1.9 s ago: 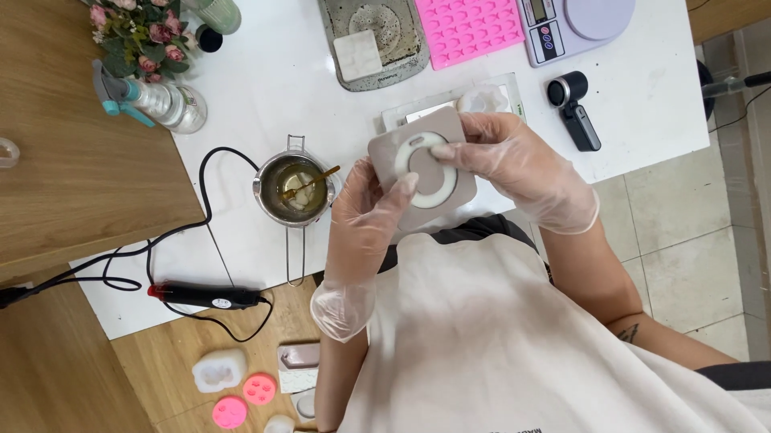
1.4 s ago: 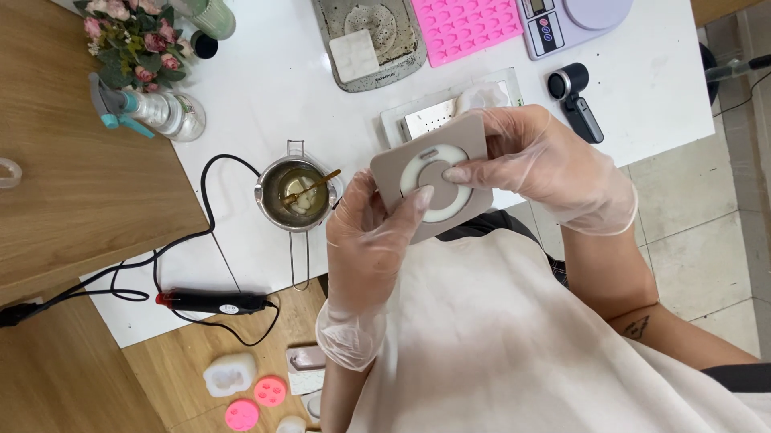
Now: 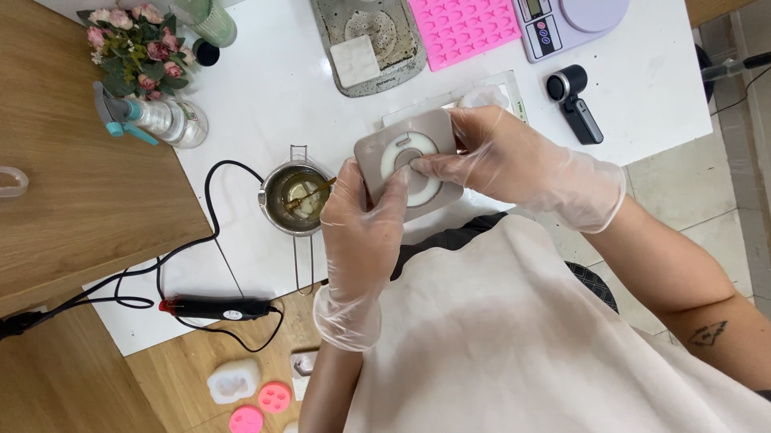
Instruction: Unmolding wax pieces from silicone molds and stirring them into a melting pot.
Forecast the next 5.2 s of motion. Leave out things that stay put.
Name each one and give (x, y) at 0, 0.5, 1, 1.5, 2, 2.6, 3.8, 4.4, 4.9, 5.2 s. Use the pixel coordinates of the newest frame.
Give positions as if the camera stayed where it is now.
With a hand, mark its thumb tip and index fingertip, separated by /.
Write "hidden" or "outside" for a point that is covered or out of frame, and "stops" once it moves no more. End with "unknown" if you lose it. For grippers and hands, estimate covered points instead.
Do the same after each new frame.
gray square silicone mold: (408, 166) (403, 155) (398, 145) (395, 139) (390, 128) (392, 122) (385, 111) (378, 123) (386, 127) (386, 133)
white wax ring piece: (411, 168) (405, 158) (399, 145) (396, 139) (393, 128) (394, 122) (386, 111) (381, 126) (388, 128) (391, 136)
left hand: (406, 169)/(393, 154) (400, 160)/(389, 151) (394, 148)/(378, 144) (391, 142)/(372, 139) (387, 139)/(361, 130) (388, 137)/(362, 129) (386, 120)/(340, 104) (388, 123)/(360, 107) (361, 116)/(366, 111) (346, 124)/(364, 134)
right hand: (420, 169)/(413, 153) (415, 162)/(408, 146) (403, 148)/(405, 135) (402, 140)/(403, 130) (393, 134)/(405, 128) (392, 129)/(404, 123) (394, 111)/(405, 102) (398, 103)/(413, 117) (409, 97)/(417, 113) (412, 105)/(416, 120)

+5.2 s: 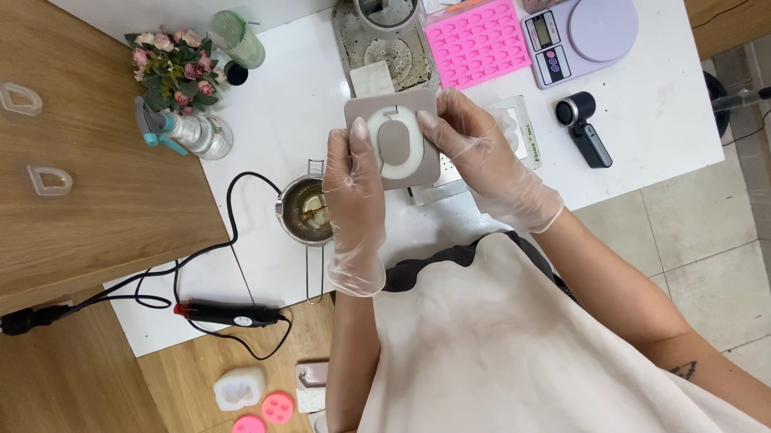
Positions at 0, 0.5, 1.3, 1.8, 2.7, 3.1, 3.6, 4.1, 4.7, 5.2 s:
gray square silicone mold: (393, 140) (399, 149) (326, 221) (316, 241) (278, 274) (325, 233) (337, 227) (314, 250) (295, 240) (290, 240)
white wax ring piece: (396, 142) (401, 149) (326, 221) (316, 237) (284, 269) (334, 231) (344, 230) (319, 254) (299, 241) (298, 235)
left hand: (356, 130)/(373, 141) (351, 135)/(363, 152) (308, 220)/(322, 232) (292, 243)/(306, 256) (253, 285)/(272, 295) (299, 233)/(294, 239) (301, 221)/(310, 209) (273, 233)/(291, 229) (259, 233)/(275, 228) (253, 236)/(268, 231)
right hand: (416, 114)/(419, 127) (427, 115)/(429, 137) (322, 238)/(309, 206) (315, 220)/(303, 209) (309, 199)/(298, 192) (329, 207)/(322, 191) (331, 211)/(319, 188) (296, 247)/(294, 232) (279, 228)/(282, 222) (291, 219)/(284, 199)

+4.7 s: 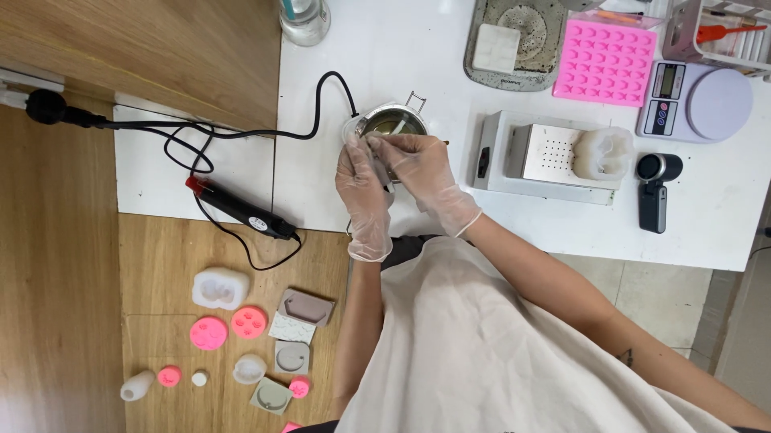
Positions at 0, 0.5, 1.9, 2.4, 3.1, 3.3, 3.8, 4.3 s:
gray square silicone mold: (378, 166) (372, 167) (391, 166) (384, 165) (371, 178) (374, 175) (382, 160) (343, 158)
white wax ring piece: (382, 168) (380, 162) (416, 168) (410, 173) (461, 117) (465, 129) (492, 182) (450, 168)
left hand: (344, 141)/(362, 144) (338, 140)/(351, 143) (368, 156)/(382, 152) (376, 148)/(379, 158) (375, 177)/(368, 175) (392, 189)/(379, 179) (410, 165)/(402, 158) (409, 155)/(389, 148)
right hand: (374, 146)/(375, 141) (389, 142)/(391, 119) (423, 144)/(421, 164) (423, 186)/(410, 161) (460, 127)/(457, 120) (465, 128)/(458, 124) (450, 169)/(480, 182) (433, 169)/(451, 160)

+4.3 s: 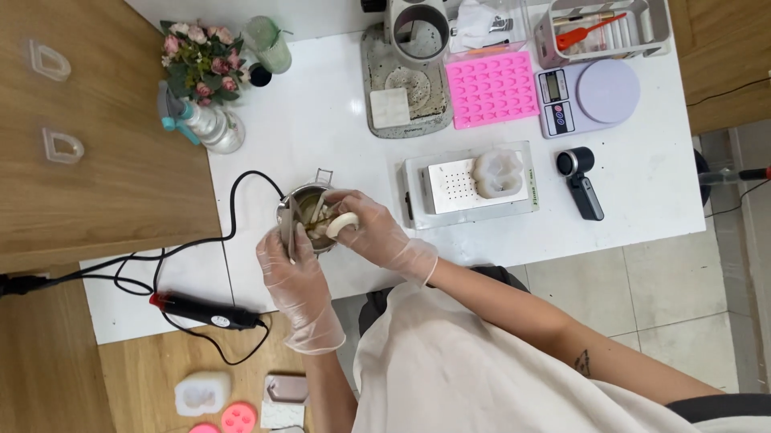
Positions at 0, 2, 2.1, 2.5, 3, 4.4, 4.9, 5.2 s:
gray square silicone mold: (289, 229) (393, 53) stops
white wax ring piece: (342, 223) hidden hidden (319, 232) (287, 248) (265, 226) (269, 233) (274, 229)
left hand: (305, 223)/(286, 223) (347, 246)/(347, 241) (345, 252)/(346, 245) (319, 242)/(327, 226) (284, 246)/(291, 244) (273, 226)/(278, 221) (272, 238)/(274, 230) (277, 235)/(281, 227)
right hand: (328, 229)/(339, 217) (476, 9)/(448, 21) (488, 16)/(498, 21) (318, 230)/(318, 229) (297, 247)/(292, 230) (327, 206)/(324, 191) (313, 212)/(307, 196) (309, 221)/(303, 201)

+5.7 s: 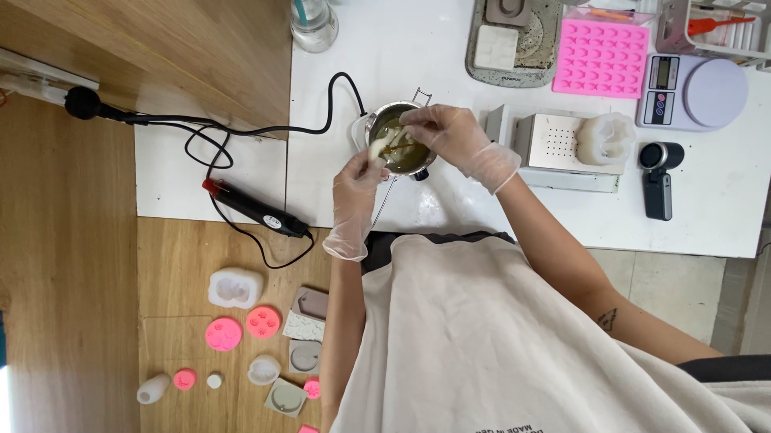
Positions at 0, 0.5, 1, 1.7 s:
white wax ring piece: (377, 147) (409, 167) (404, 162) (399, 149)
left hand: (381, 157)/(381, 152) (412, 170)/(411, 181) (408, 168)/(407, 181) (403, 163)/(390, 158)
right hand: (408, 135)/(403, 121) (418, 167)/(419, 165) (416, 157)/(422, 157) (440, 132)/(444, 119)

